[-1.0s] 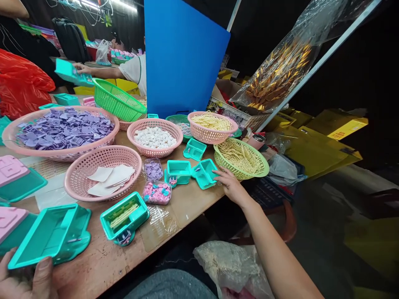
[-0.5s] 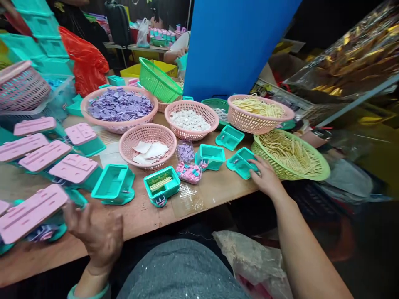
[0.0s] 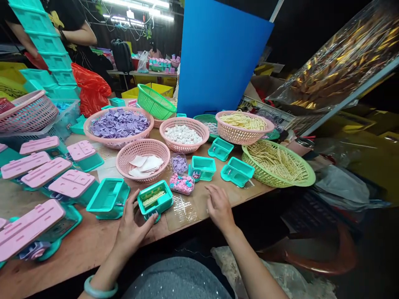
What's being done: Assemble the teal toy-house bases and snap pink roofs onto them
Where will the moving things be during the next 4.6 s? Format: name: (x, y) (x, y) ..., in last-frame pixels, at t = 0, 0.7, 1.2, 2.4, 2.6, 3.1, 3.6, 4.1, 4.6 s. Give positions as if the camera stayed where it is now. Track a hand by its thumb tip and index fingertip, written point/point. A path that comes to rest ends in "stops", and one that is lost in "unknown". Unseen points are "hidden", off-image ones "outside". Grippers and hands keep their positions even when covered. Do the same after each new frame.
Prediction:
empty teal toy-house base: (108, 199) (108, 199) (108, 199) (99, 212) (97, 214) (108, 212) (98, 234) (161, 207) (151, 194)
teal toy-house base with yellow sticks: (180, 199) (216, 202) (222, 204) (152, 201) (146, 194) (143, 194) (118, 192) (116, 196) (116, 196)
right hand: (211, 195)/(203, 186) (241, 192)/(237, 185) (243, 195)/(230, 185) (151, 214)/(143, 203) (144, 205)/(138, 192) (143, 202)/(140, 193) (142, 207)/(129, 195) (184, 195)/(177, 193) (147, 173)/(140, 175)

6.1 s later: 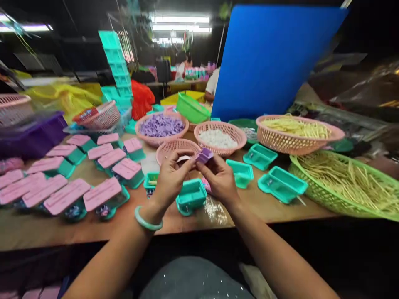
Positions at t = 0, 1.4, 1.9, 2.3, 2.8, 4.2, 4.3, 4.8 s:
empty teal toy-house base: (191, 196) (186, 208) (188, 208) (190, 208) (192, 207) (195, 214) stops
small purple door piece: (204, 155) (192, 213) (195, 217) (198, 220) (198, 221) (202, 234) (200, 236) (195, 236)
left hand: (193, 164)/(191, 160) (184, 208)/(179, 200) (188, 214)/(181, 202) (190, 219)/(181, 204) (193, 224)/(182, 205) (198, 241)/(186, 205) (200, 247)/(183, 201) (197, 247)/(179, 201)
right hand: (200, 166)/(200, 157) (191, 218)/(195, 211) (194, 224)/(198, 216) (196, 228)/(201, 218) (195, 230)/(201, 220) (207, 238)/(209, 217) (204, 238)/(204, 213) (200, 238)/(198, 218)

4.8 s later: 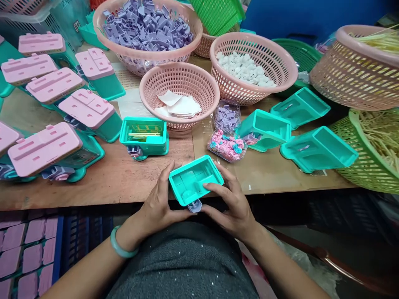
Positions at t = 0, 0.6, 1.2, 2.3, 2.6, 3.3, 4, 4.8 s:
empty teal toy-house base: (196, 181) (198, 183) (187, 183) (187, 182) (185, 183) (188, 186) (191, 182) (192, 180)
small purple door piece: (195, 206) (196, 208) (179, 185) (177, 183) (181, 180) (185, 196) (191, 207) (191, 204)
left hand: (195, 212)/(174, 162) (191, 214)/(177, 165) (182, 185)/(179, 165) (170, 179)/(167, 156) (171, 179)/(170, 159) (178, 195)/(173, 161) (184, 212)/(172, 165) (183, 208)/(171, 163)
right hand: (200, 205)/(202, 186) (197, 205)/(199, 195) (186, 184)/(198, 156) (184, 179)/(193, 155) (180, 187)/(179, 166) (184, 197)/(186, 195) (185, 212)/(182, 194) (187, 201)/(185, 189)

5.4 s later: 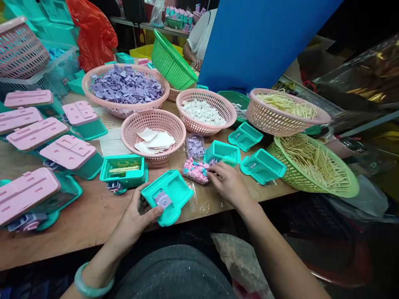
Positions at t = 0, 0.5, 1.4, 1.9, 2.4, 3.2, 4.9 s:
empty teal toy-house base: (168, 196) (152, 202) (153, 204) (157, 205) (158, 204) (148, 205) (168, 186)
small purple door piece: (163, 200) (146, 209) (152, 210) (162, 214) (165, 216) (145, 226) (152, 184)
tiny teal knob: hidden hidden (188, 209) (173, 221) (171, 220) (147, 229) (151, 186)
left hand: (164, 201)/(153, 184) (146, 211)/(141, 192) (145, 212)/(143, 194) (156, 219)/(148, 194) (161, 222)/(150, 194) (117, 222)/(121, 191) (150, 167)/(154, 164)
right hand: (209, 171)/(207, 172) (193, 205)/(185, 205) (190, 207)/(187, 209) (180, 221)/(178, 226) (177, 224)/(170, 227) (159, 219)/(170, 189) (209, 135)/(203, 130)

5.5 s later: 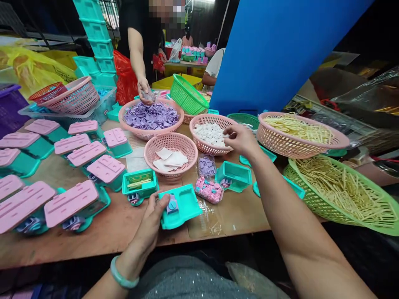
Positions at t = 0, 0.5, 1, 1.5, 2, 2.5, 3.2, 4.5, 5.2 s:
empty teal toy-house base: (180, 207) (175, 213) (160, 218) (161, 215) (159, 218) (147, 227) (143, 230) (151, 231) (151, 229)
small purple door piece: (171, 204) (169, 211) (148, 213) (149, 213) (148, 216) (140, 224) (137, 227) (152, 228) (145, 228)
tiny teal knob: (172, 205) (170, 210) (149, 209) (150, 212) (150, 216) (142, 224) (138, 226) (156, 228) (147, 230)
small white figurine: hidden hidden hidden (166, 214) (163, 215) (156, 225) (155, 220) (165, 219) (160, 226)
clear plastic window piece: hidden hidden hidden hidden hidden (177, 214) (179, 211) (177, 212) (160, 224)
left hand: (166, 192)/(168, 191) (164, 200)/(163, 195) (143, 197)/(156, 199) (142, 197)/(156, 199) (140, 203)/(152, 200) (133, 213)/(138, 213) (129, 215)/(139, 215) (142, 220)/(142, 217) (136, 219)/(142, 210)
right hand: (223, 144)/(219, 140) (190, 211)/(181, 214) (166, 219)/(165, 221) (160, 126)/(163, 124) (166, 119)/(167, 119) (182, 208)/(183, 211) (185, 210)/(188, 210) (176, 214)/(179, 222) (158, 222)/(160, 205)

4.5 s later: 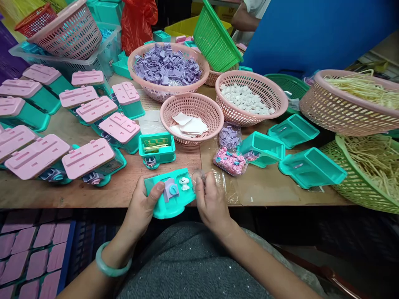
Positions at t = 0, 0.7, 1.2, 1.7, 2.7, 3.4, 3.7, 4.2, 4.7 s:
empty teal toy-house base: (170, 193) (169, 191) (193, 179) (196, 168) stops
teal toy-house base with yellow sticks: (157, 149) (157, 149) (157, 149) (158, 155) (137, 173) (119, 200) (118, 202) (119, 204) (125, 202)
small purple door piece: (171, 190) (163, 190) (184, 195) (187, 181) (184, 184) stops
tiny teal knob: (173, 190) (164, 191) hidden hidden hidden hidden hidden hidden hidden
clear plastic window piece: (198, 178) (180, 187) hidden hidden hidden hidden hidden hidden hidden
clear plastic window piece: hidden hidden hidden hidden hidden (148, 186) (144, 189) (144, 189) (158, 187)
left hand: (162, 182)/(159, 179) (155, 180)/(159, 173) (164, 178)/(162, 151) (156, 163)/(153, 137) (114, 161)/(124, 155) (98, 186)/(108, 182) (102, 189)/(107, 183) (108, 191)/(107, 185) (117, 187)/(113, 178)
right hand: (198, 180)/(199, 188) (180, 186)/(178, 170) (201, 190)/(202, 162) (201, 174)/(195, 147) (181, 72)/(184, 69) (145, 177)/(144, 180) (139, 181)/(138, 184) (145, 185)/(144, 186) (156, 191)/(153, 185)

